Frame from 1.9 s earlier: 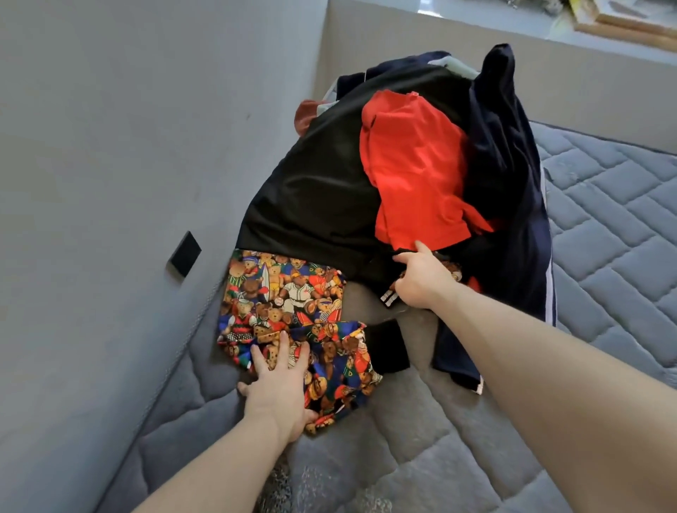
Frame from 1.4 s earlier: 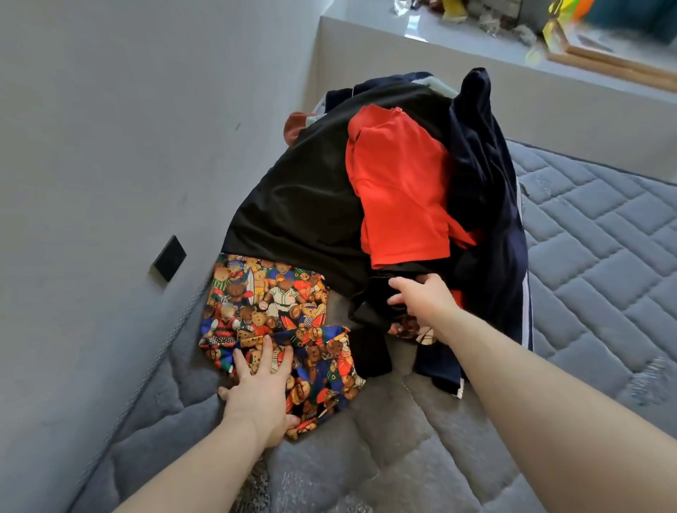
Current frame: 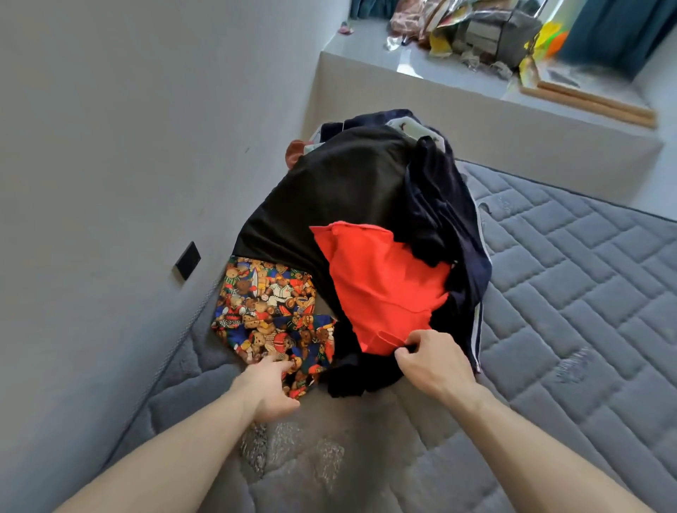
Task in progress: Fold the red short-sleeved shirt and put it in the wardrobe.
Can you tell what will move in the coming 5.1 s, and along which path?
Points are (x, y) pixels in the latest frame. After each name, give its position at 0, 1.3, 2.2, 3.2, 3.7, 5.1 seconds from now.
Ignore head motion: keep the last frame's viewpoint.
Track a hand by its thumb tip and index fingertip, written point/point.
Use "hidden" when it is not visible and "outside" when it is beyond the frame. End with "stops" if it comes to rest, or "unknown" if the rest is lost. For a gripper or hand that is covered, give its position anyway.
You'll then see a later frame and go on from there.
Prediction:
black garment with colorful bear print: (307, 238) (364, 391) stops

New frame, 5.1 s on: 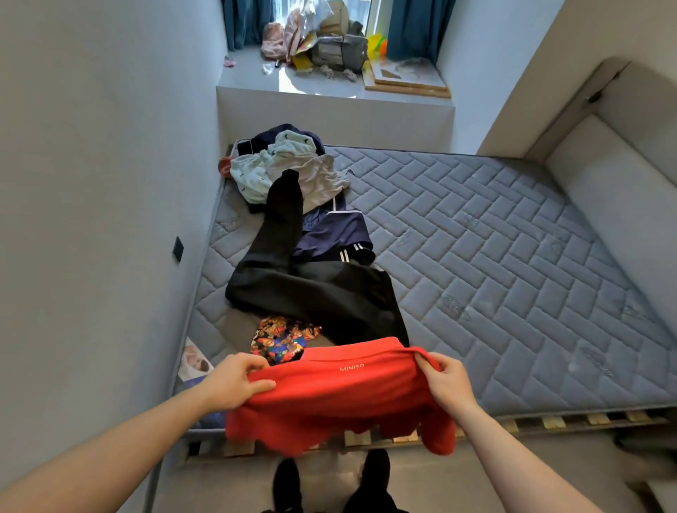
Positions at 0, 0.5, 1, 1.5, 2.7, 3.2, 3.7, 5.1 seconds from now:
red short-sleeved shirt: (341, 397) (334, 343) (325, 357) (325, 357) (323, 358) (338, 344) (345, 352) (358, 348)
left hand: (274, 385)/(268, 383) (278, 268)/(270, 258) (253, 386)/(244, 376) (274, 355)/(268, 351) (291, 397)/(278, 394) (335, 378)/(330, 347) (336, 376)/(341, 362) (340, 316)/(329, 305)
right hand: (414, 355)/(412, 367) (403, 265)/(410, 262) (387, 390)/(401, 377) (372, 349)/(385, 341) (364, 373)/(379, 370) (376, 386)/(379, 389) (376, 380)/(381, 377) (387, 343)/(390, 346)

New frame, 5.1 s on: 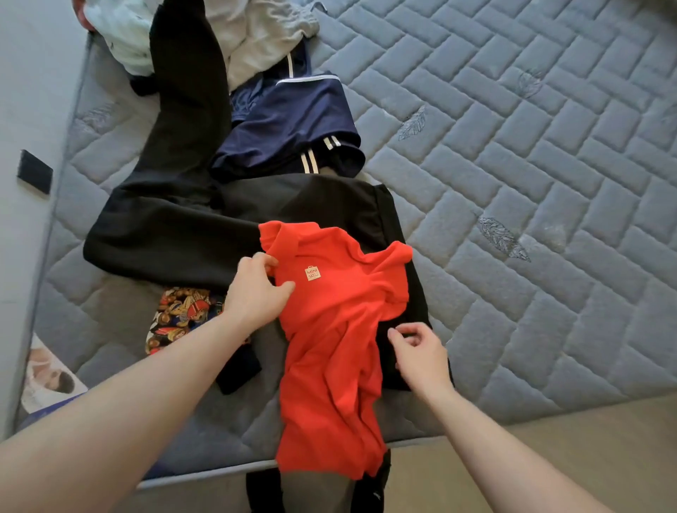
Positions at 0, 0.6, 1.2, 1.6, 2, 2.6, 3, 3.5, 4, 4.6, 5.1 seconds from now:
red short-sleeved shirt: (333, 338) (332, 329) (318, 341) (317, 337) (323, 341) (315, 317) (315, 313) (321, 348) (324, 411) (330, 380) (332, 378)
left hand: (295, 284)/(275, 264) (268, 225)/(252, 218) (268, 312)/(262, 293) (280, 382)/(268, 364) (311, 463)/(307, 461) (281, 383)/(261, 365) (289, 412)/(267, 408) (289, 431)/(282, 427) (287, 423)/(253, 418) (326, 384)/(330, 341) (322, 353)/(318, 312)
right hand: (387, 329)/(393, 332) (389, 280)/(394, 287) (300, 308)/(296, 283) (368, 354)/(375, 331) (354, 457)/(363, 450) (369, 358)/(360, 365) (346, 384)/(369, 366) (350, 412)/(354, 409) (363, 440)/(373, 439) (374, 360)/(368, 343) (340, 385)/(361, 391)

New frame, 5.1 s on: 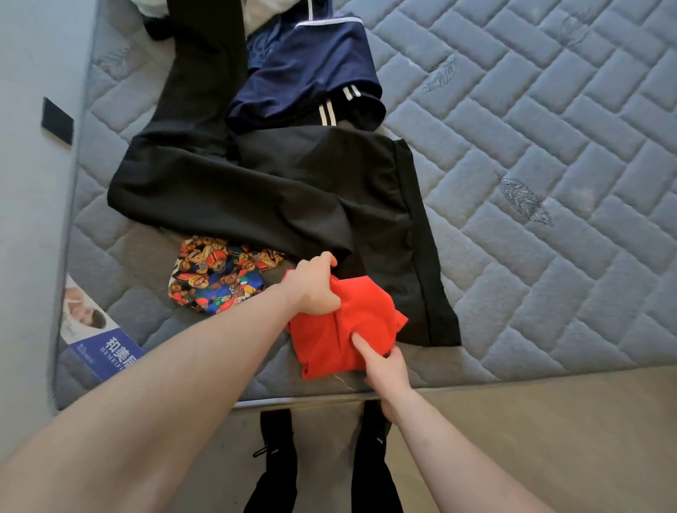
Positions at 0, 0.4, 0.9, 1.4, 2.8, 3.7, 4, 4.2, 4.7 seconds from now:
red short-sleeved shirt: (344, 326) (339, 350) (335, 359) (337, 364) hidden hidden hidden hidden hidden
left hand: (335, 303)/(332, 265) (323, 337)/(317, 340) (319, 355)/(290, 357) (316, 347)/(301, 348) unknown
right hand: (351, 331)/(370, 341) (372, 345)/(381, 329) (355, 340)/(358, 330) (353, 339)/(364, 335) unknown

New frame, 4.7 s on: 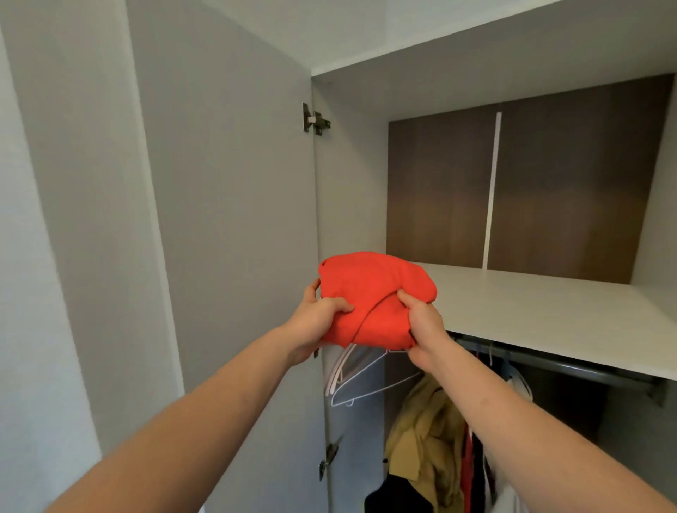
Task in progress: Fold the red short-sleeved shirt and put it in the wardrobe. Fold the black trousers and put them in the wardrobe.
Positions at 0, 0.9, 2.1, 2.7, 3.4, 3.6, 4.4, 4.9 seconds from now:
red short-sleeved shirt: (374, 299) (403, 271) (403, 251) hidden hidden hidden hidden hidden
left hand: (350, 307)/(325, 280) (376, 269)/(365, 274) (364, 283)/(360, 278) (218, 396)/(222, 379) unknown
right hand: (396, 290)/(400, 289) (393, 278)/(392, 265) (397, 262)/(395, 250) (258, 308)/(246, 297) unknown

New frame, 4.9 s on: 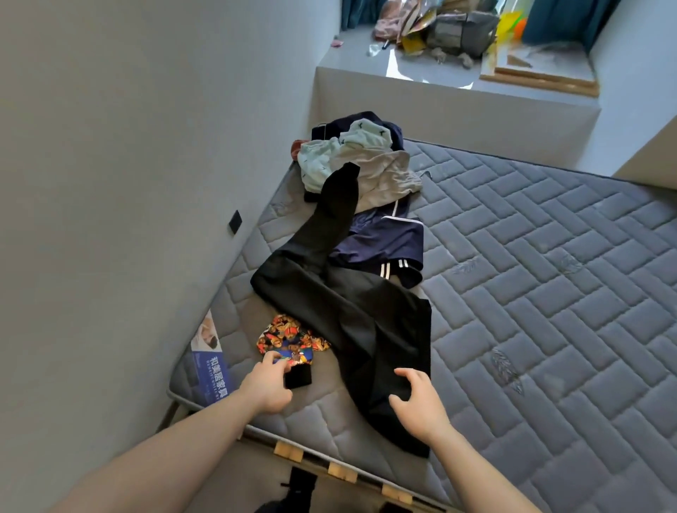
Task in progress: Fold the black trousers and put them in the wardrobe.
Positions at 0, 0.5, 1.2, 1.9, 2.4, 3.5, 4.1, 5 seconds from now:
black garment with colorful bear print: (344, 307) (344, 307) (335, 303) (369, 343) (356, 297) (457, 305) (417, 259) (427, 275)
left hand: (288, 392)/(289, 368) (296, 377)/(300, 366) (276, 364)/(273, 352) (332, 353)/(342, 347) (315, 191)/(328, 200) (485, 156)/(500, 111) (582, 72)/(539, 67) (347, 137)/(340, 139)
right hand: (391, 397)/(395, 370) (375, 413)/(371, 397) (383, 351)/(383, 349) (416, 271)/(415, 268) (500, 434)/(492, 424) (536, 93)/(512, 123) (359, 289)/(436, 246) (650, 238)/(644, 253)

